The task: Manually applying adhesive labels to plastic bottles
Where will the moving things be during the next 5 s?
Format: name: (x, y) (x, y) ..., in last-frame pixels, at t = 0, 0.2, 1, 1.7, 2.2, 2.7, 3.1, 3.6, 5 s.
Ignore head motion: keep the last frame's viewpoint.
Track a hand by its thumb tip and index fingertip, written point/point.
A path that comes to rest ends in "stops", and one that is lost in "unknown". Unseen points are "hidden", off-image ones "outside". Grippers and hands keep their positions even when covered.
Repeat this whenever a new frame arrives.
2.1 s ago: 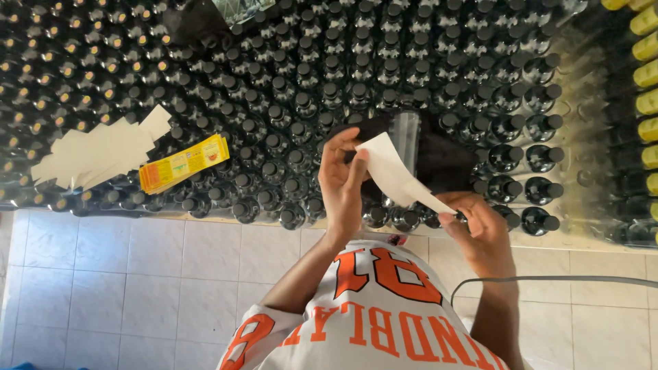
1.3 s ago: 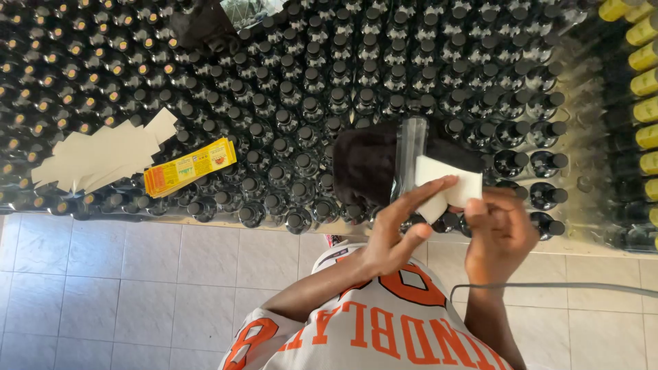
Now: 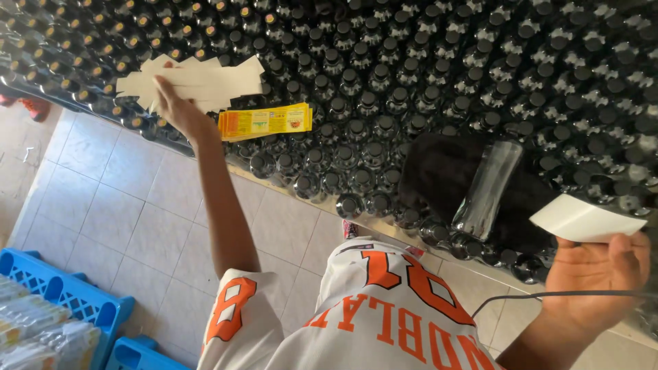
yellow adhesive label: (586, 221) (561, 220) (473, 198) (511, 238) (541, 222) (501, 215) (505, 185) (503, 177) (502, 175)
left hand: (159, 79)/(175, 64) (145, 75)/(147, 71) (445, 182)/(460, 174) (522, 233)/(522, 182) (529, 273)/(530, 254) (480, 198)/(473, 197) (487, 170)/(482, 155) (482, 162)/(479, 149) (479, 161)/(475, 150)
right hand: (617, 240)/(615, 227) (616, 244)/(611, 238) (513, 249)/(496, 241) (524, 255)/(527, 234) (554, 237)/(557, 227) (514, 219)/(515, 220) (511, 190)/(520, 191) (514, 180)/(519, 183) (513, 175)/(517, 180)

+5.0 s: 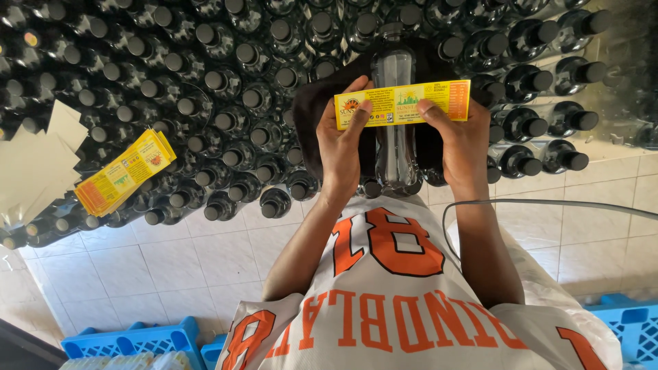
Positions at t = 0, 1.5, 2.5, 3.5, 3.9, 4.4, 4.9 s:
yellow adhesive label: (402, 105) (460, 123) (470, 149) (419, 162) (400, 130) (397, 145) (391, 151)
clear plastic bottle with black cap: (395, 115) (474, 97) (464, 119) (396, 139) (380, 139) (374, 139) (371, 135)
left hand: (368, 103)/(360, 86) (445, 146)/(428, 131) (428, 169)/(423, 128) (389, 174)/(389, 114) (402, 159)/(373, 103) (403, 147)/(376, 116) (415, 143)/(384, 109)
right hand: (411, 101)/(422, 100) (423, 181)/(446, 104) (410, 151)/(458, 113) (374, 183)/(411, 129) (383, 201)/(392, 132) (383, 198)/(393, 139) (382, 196)/(434, 125)

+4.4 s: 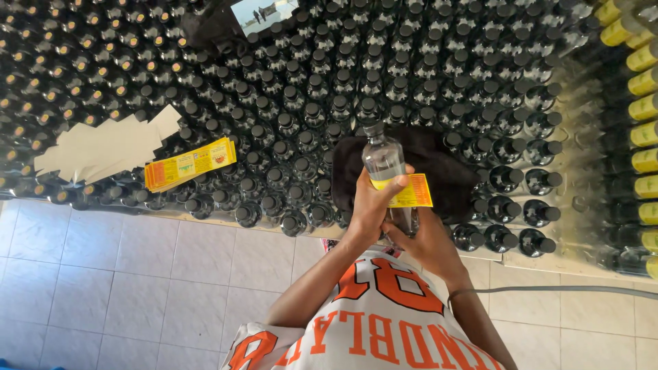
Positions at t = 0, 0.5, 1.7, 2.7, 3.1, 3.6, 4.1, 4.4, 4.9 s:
yellow adhesive label: (405, 190) (401, 190) (412, 176) (520, 224) outside (649, 66) (627, 46) stops
clear plastic bottle with black cap: (390, 179) (389, 172) (406, 169) (548, 225) outside outside (632, 42) stops
left hand: (411, 179)/(395, 161) (420, 173)/(401, 155) (447, 178)/(420, 153) (525, 245)/(539, 196) (622, 240)/(650, 170) (480, 191)/(438, 152) (476, 188)/(444, 152) stops
right hand: (387, 229)/(402, 186) (387, 223)/(434, 173) (416, 198)/(462, 179) (620, 268)/outside outside outside (647, 17)/outside (643, 18)/outside (563, 37)/(595, 10)

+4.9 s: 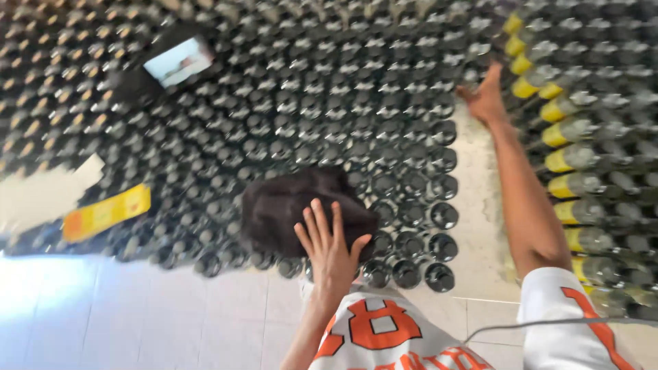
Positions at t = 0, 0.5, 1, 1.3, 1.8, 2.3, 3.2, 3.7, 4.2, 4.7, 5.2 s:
clear plastic bottle with black cap: (471, 78) (493, 135) (321, 234) (310, 238) (297, 237) (299, 233) (297, 234) (297, 234) (290, 234) (270, 241) (270, 241)
black cloth: (306, 211) (306, 211) (306, 211) (306, 211) (306, 211) (306, 211) (303, 231) (283, 239) (279, 233) (286, 243) (284, 244)
left hand: (369, 235)/(335, 204) (295, 235)/(270, 207) (271, 239)/(267, 211) (248, 230)/(241, 205) (258, 226)/(236, 205) (253, 222)/(236, 207) (242, 209)/(238, 209) (252, 235)/(257, 216) (302, 242)/(303, 233) (234, 214)/(237, 201) (134, 232)/(120, 215)
right hand: (457, 83)/(484, 57) (514, 112)/(528, 116) (305, 204)/(333, 188) (297, 209)/(320, 195) (268, 221)/(309, 189) (286, 219)/(313, 196) (348, 225)/(358, 221) (311, 265)/(320, 240) (316, 208)/(316, 200) (354, 235)/(369, 225) (367, 237)/(377, 238)

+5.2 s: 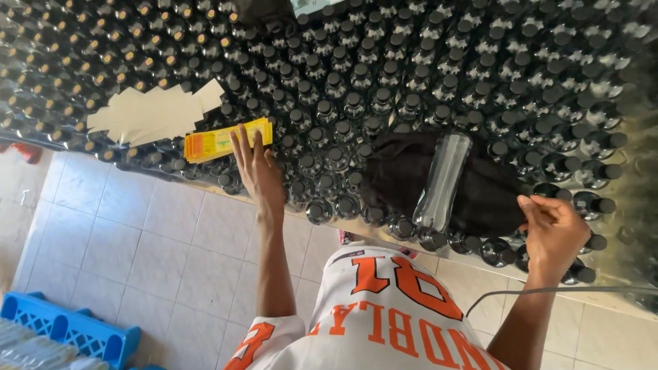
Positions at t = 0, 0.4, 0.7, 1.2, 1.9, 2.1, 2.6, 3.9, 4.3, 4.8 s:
yellow adhesive label: (228, 141) (228, 141) (304, 120) (489, 214) (492, 232) (485, 215) (451, 217) (489, 220) (462, 215) (468, 190)
white label backing strip: hidden hidden hidden (503, 218) (499, 235) (483, 211) (469, 221) (492, 222) (462, 217) (345, 163)
left hand: (266, 152)/(258, 131) (252, 144)/(250, 139) (307, 152)/(307, 151) (468, 219)/(470, 205) (467, 223)/(479, 212) (447, 198)/(460, 185) (442, 194)/(424, 157) (472, 228)/(485, 209) (453, 211)/(464, 206) (301, 148)/(317, 145)
right hand: (521, 195)/(531, 198) (524, 199)/(531, 199) (533, 194)/(542, 193) (466, 217)/(497, 198) (494, 223)/(502, 219) (511, 222)/(519, 227) (486, 242)/(491, 217) (469, 225)/(473, 225) (449, 224)/(456, 222) (515, 220)/(524, 214)

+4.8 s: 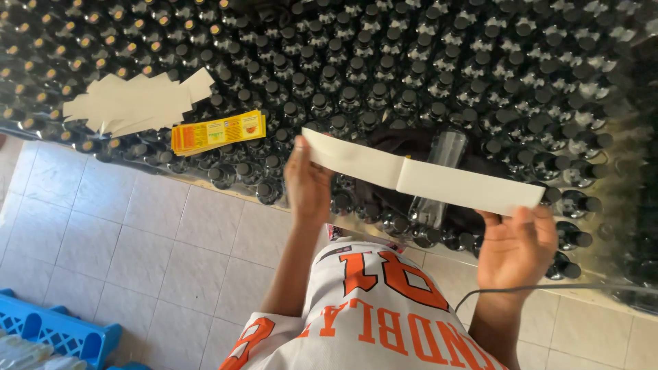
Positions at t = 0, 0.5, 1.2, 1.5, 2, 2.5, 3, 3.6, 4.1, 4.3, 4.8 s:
yellow adhesive label: (471, 188) (540, 200) (474, 192) (477, 204) (453, 179) (438, 206) (451, 200) (457, 171) stops
white label backing strip: (352, 159) (122, 100) (119, 97) hidden hidden hidden hidden hidden hidden hidden hidden
left hand: (300, 142)/(316, 139) (83, 100)/(107, 114) (379, 195)/(385, 172) (454, 221)/(458, 195) (435, 180)/(434, 168) (419, 197)/(419, 184) (431, 188)/(424, 185) (440, 161)/(435, 147) stops
right hand: (516, 219)/(524, 212) (570, 222)/(576, 213) (501, 213)/(507, 201) (488, 219)/(490, 205) (494, 232)/(482, 214) (447, 236)/(451, 226) (466, 203)/(465, 206) (472, 170)/(473, 176) stops

